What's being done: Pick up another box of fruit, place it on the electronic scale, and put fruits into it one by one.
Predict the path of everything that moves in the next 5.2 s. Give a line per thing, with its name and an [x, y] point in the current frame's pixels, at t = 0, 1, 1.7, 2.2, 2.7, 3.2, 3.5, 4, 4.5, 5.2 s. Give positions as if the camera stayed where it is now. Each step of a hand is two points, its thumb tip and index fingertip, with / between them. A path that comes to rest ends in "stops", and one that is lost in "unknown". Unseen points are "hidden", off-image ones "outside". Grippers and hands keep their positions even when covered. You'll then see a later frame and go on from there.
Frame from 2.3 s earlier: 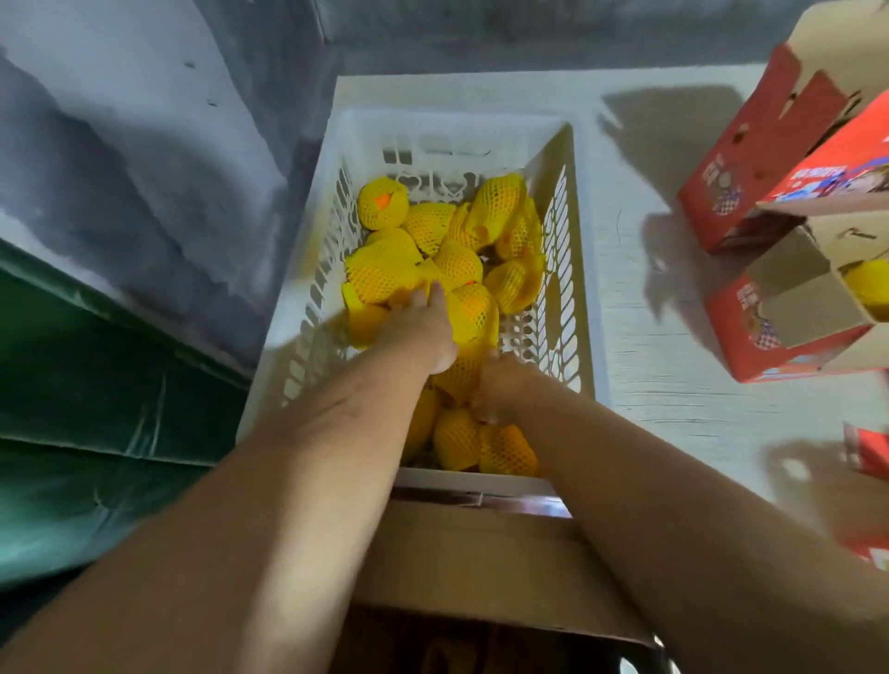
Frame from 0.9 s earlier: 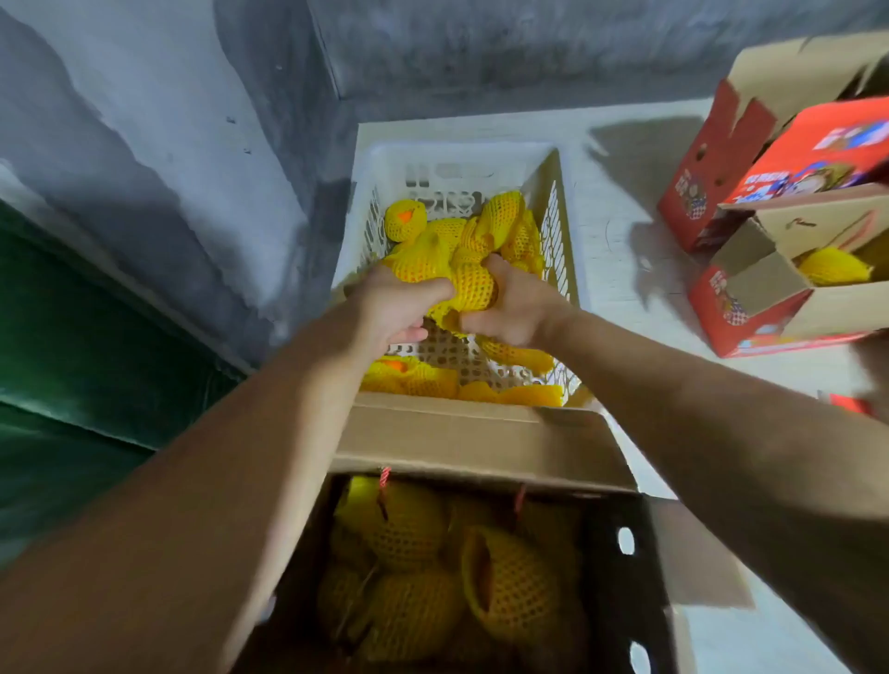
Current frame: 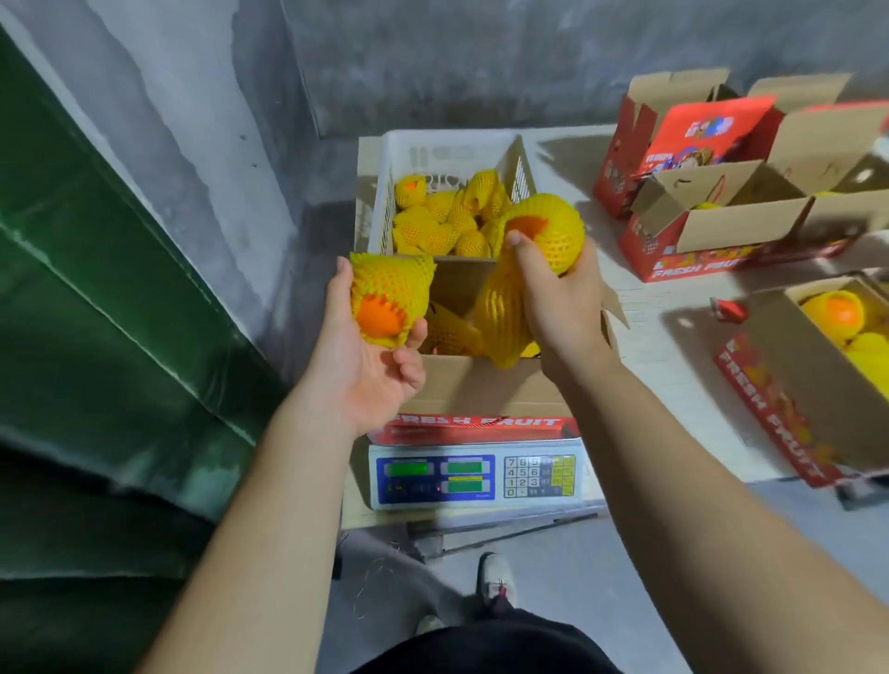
fruit in yellow foam net: [389, 296] [357, 346] [363, 364] [385, 353] [418, 339] [441, 292] [442, 278] [472, 342] [472, 342] hidden
fruit in yellow foam net: [535, 250] [497, 323] [547, 313] stops
fruit in yellow foam net: hidden hidden hidden hidden hidden hidden hidden hidden [472, 238] [473, 265]
left hand: [349, 256]/[415, 303] [290, 331]/[375, 378] [293, 369]/[383, 411] [358, 366]/[418, 395] [394, 409]/[377, 379] [396, 333]/[400, 312] [365, 309]/[387, 287] [408, 248]/[423, 238] [431, 238]/[426, 240] [406, 271]/[421, 252]
right hand: [516, 231]/[538, 228] [507, 308]/[480, 305] [459, 327]/[488, 279] [386, 456]/[382, 345] [413, 420]/[435, 334] [420, 318]/[439, 250] [405, 293]/[431, 232] [442, 235]/[434, 215] [477, 250]/[476, 233] [480, 276]/[474, 254]

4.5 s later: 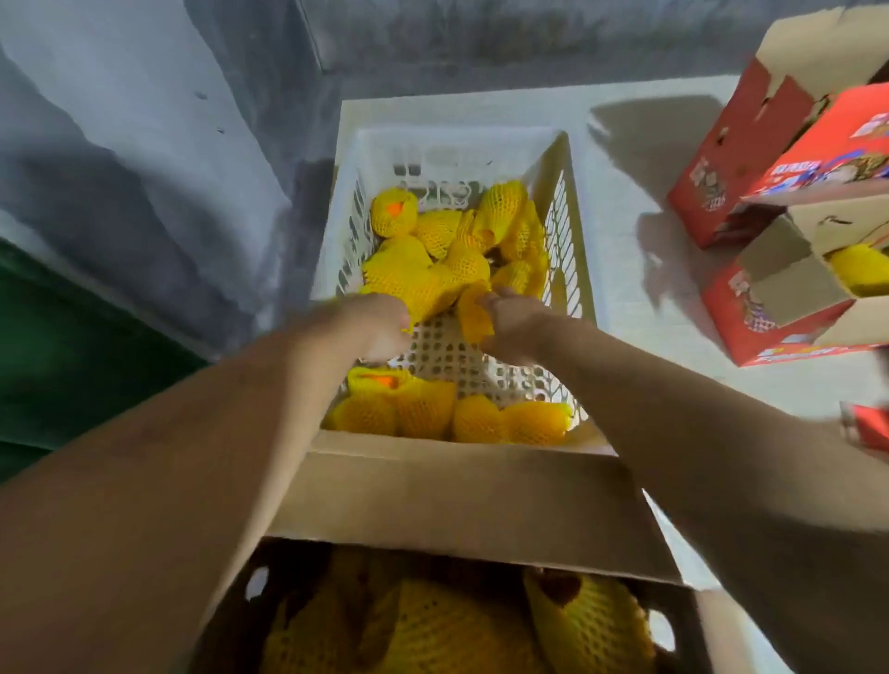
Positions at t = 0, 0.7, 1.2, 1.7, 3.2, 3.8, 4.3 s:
fruit in yellow foam net: hidden [376, 319] [367, 321] [383, 339] outside outside outside
fruit in yellow foam net: [476, 314] [478, 339] [477, 345] [475, 343] outside stops
left hand: [407, 331]/[403, 321] [377, 355]/[403, 318] [395, 345]/[405, 317] [398, 368]/[399, 317] unknown
right hand: [482, 340]/[484, 300] [488, 359]/[482, 317] [475, 368]/[478, 316] [478, 365]/[480, 323] unknown

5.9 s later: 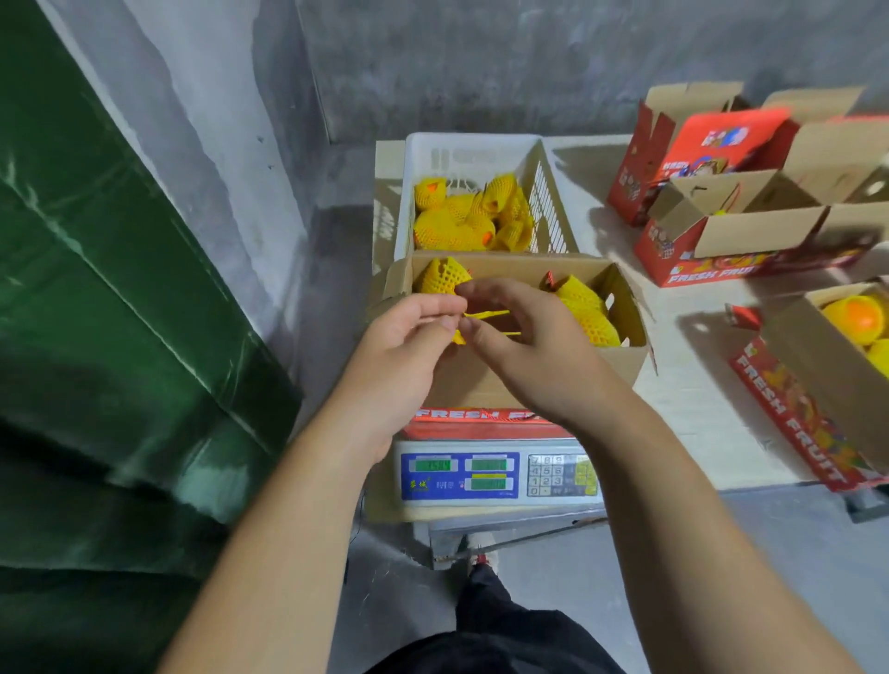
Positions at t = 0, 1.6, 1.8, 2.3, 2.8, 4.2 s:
fruit in yellow foam net: [436, 231] [434, 268] [446, 259] [463, 171] [422, 260] [484, 320]
fruit in yellow foam net: [514, 235] [497, 246] [482, 246] [512, 161] [544, 280] hidden
left hand: [450, 313]/[470, 299] [424, 261]/[443, 245] [456, 267]/[451, 240] [486, 156]/[467, 158] [423, 227]/[423, 241] [429, 367]/[432, 350]
right hand: [464, 317]/[458, 291] [500, 250]/[505, 231] [475, 251]/[487, 234] [515, 141]/[505, 146] [549, 291]/[542, 228] [465, 340]/[497, 292]

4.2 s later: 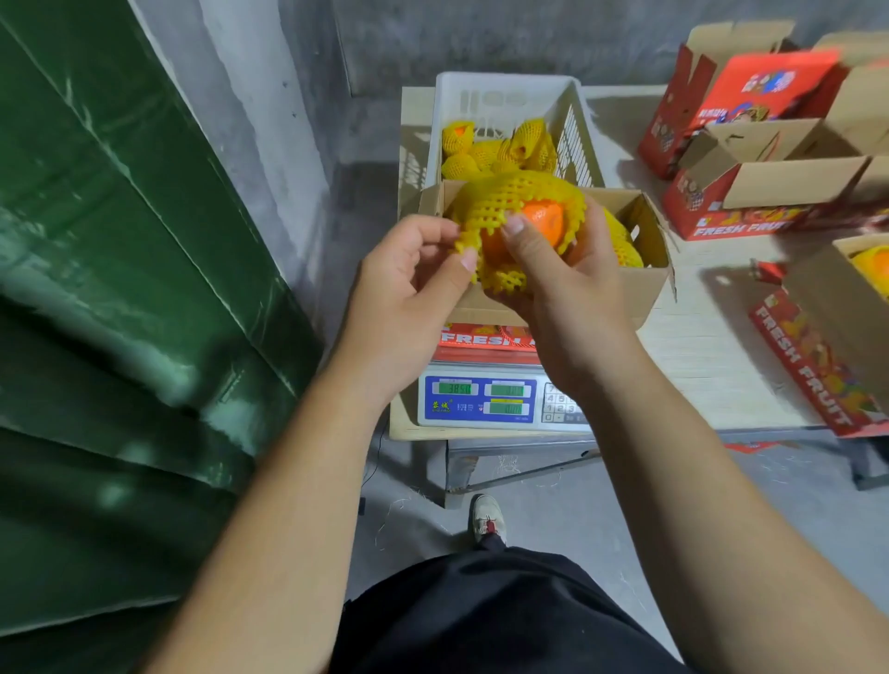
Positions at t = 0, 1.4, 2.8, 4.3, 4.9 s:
red cardboard fruit box: [542, 275] [542, 275] [516, 287] [742, 314] [753, 320]
fruit in yellow foam net: [517, 227] [508, 249] [508, 249] hidden hidden
left hand: [471, 245]/[474, 230] [435, 272]/[450, 251] [444, 251]/[488, 236] [770, 327]/[734, 291] [787, 316]/[740, 283]
right hand: [504, 225]/[532, 192] [499, 277]/[499, 232] [651, 252]/[637, 264] [862, 321]/[886, 292] outside/[866, 320]

